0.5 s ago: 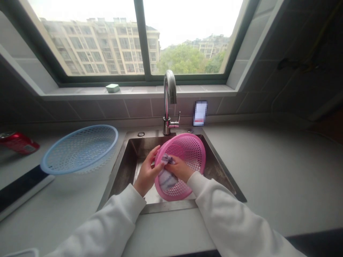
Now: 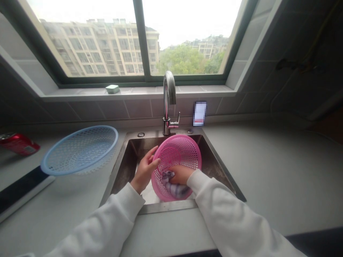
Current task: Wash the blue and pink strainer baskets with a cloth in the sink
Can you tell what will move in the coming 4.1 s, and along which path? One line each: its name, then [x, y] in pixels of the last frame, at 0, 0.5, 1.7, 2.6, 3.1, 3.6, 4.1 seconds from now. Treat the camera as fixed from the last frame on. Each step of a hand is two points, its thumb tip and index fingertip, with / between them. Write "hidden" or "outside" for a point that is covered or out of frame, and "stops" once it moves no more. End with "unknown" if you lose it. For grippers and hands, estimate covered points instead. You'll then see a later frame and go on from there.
white and purple patterned cloth: [173, 185] [174, 152] [168, 156] [178, 145] [164, 173] [183, 151] [174, 162]
left hand: [162, 158]/[159, 147] [165, 162]/[163, 147] [165, 165]/[161, 147] [163, 165]/[159, 146] [165, 166]/[161, 148] [167, 170]/[165, 150] [165, 168]/[162, 149]
right hand: [171, 181]/[167, 179] [175, 151]/[172, 145] [171, 158]/[164, 148] [182, 152]/[177, 143] [163, 170]/[156, 169] [182, 151]/[179, 143] [178, 162]/[171, 159]

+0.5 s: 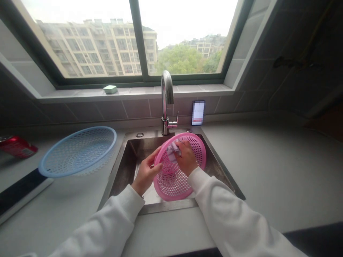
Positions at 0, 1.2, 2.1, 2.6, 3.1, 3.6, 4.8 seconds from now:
pink strainer basket: [179, 166] [176, 162] [175, 161] [176, 161] [174, 161] [174, 159] [175, 165]
white and purple patterned cloth: [173, 151] [168, 156] [178, 145] [163, 173] [182, 150] [173, 161] [173, 156]
left hand: [164, 162]/[162, 146] [165, 164]/[160, 147] [162, 164]/[158, 146] [164, 166]/[160, 148] [166, 170]/[164, 149] [164, 168]/[161, 149] [165, 165]/[161, 148]
right hand: [174, 151]/[171, 145] [170, 158]/[164, 147] [181, 152]/[176, 143] [162, 170]/[155, 169] [182, 150]/[178, 142] [177, 161]/[171, 159] [177, 158]/[170, 153]

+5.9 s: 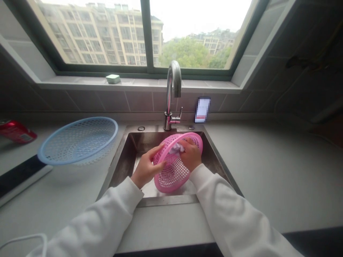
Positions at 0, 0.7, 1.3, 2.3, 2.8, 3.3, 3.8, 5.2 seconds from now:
white and purple patterned cloth: [176, 148] [162, 170] [165, 165] [172, 158] [173, 155] [175, 154] [176, 151] [168, 167]
left hand: [168, 161]/[166, 145] [165, 159]/[163, 142] [162, 154]/[161, 139] [164, 157]/[161, 140] stops
right hand: [179, 149]/[173, 143] [168, 163]/[159, 161] [172, 161]/[163, 158] [177, 157]/[169, 153] [178, 155]/[171, 151] [179, 154]/[171, 151] [179, 153]/[172, 149] [173, 162]/[167, 162]

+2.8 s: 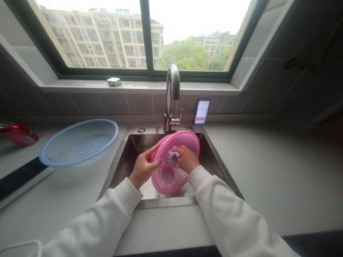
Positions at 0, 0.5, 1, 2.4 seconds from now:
white and purple patterned cloth: [173, 156] [174, 156] [175, 152] [168, 169]
right hand: [177, 156]/[170, 153] [178, 156]/[171, 152] [178, 154]/[172, 150] [173, 164]/[166, 163]

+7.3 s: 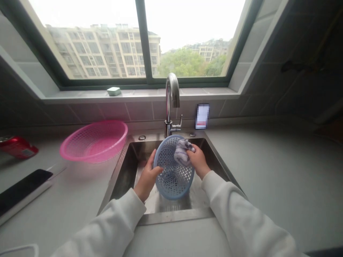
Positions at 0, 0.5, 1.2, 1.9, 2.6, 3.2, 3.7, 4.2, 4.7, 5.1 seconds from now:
blue strainer basket: [174, 168] [180, 170] [179, 174] [182, 170] [181, 170] [181, 173] [183, 172] [184, 171] [184, 168] [182, 159]
white and purple patterned cloth: [183, 153] [176, 163] [180, 161] [175, 162] [177, 162] [179, 159] [177, 163] [176, 166] [176, 170] [174, 184]
left hand: [165, 167]/[159, 149] [177, 175]/[167, 152] [175, 174]/[168, 155] [175, 172]/[167, 153] [174, 172]/[167, 153] [172, 170]/[167, 153] [174, 171]/[169, 153] [174, 172]/[168, 153] [174, 176]/[168, 153] [173, 180]/[166, 152]
right hand: [185, 151]/[184, 146] [174, 156]/[175, 150] [181, 153]/[182, 149] [173, 160]/[172, 153] [176, 156]/[177, 152] [179, 152]/[179, 149] [178, 153]/[178, 150] [175, 156]/[174, 153] [174, 158]/[171, 156] [166, 172]/[164, 169]

